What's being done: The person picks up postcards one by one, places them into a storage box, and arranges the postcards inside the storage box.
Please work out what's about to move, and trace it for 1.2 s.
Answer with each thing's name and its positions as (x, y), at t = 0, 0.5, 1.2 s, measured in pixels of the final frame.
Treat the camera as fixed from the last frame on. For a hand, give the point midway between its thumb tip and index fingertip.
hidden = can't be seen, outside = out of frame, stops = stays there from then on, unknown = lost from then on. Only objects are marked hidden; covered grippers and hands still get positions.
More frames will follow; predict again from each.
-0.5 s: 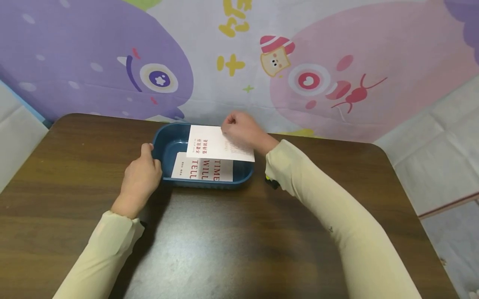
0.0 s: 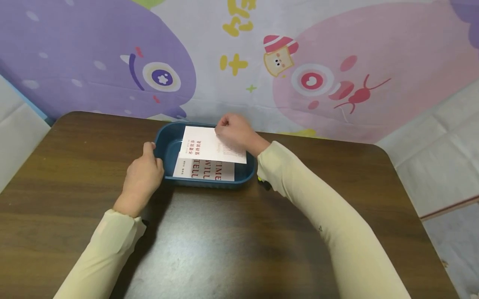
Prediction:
white postcard with red Chinese text: (213, 145) (207, 158) (206, 165)
right hand: (218, 131) (212, 145) (212, 152)

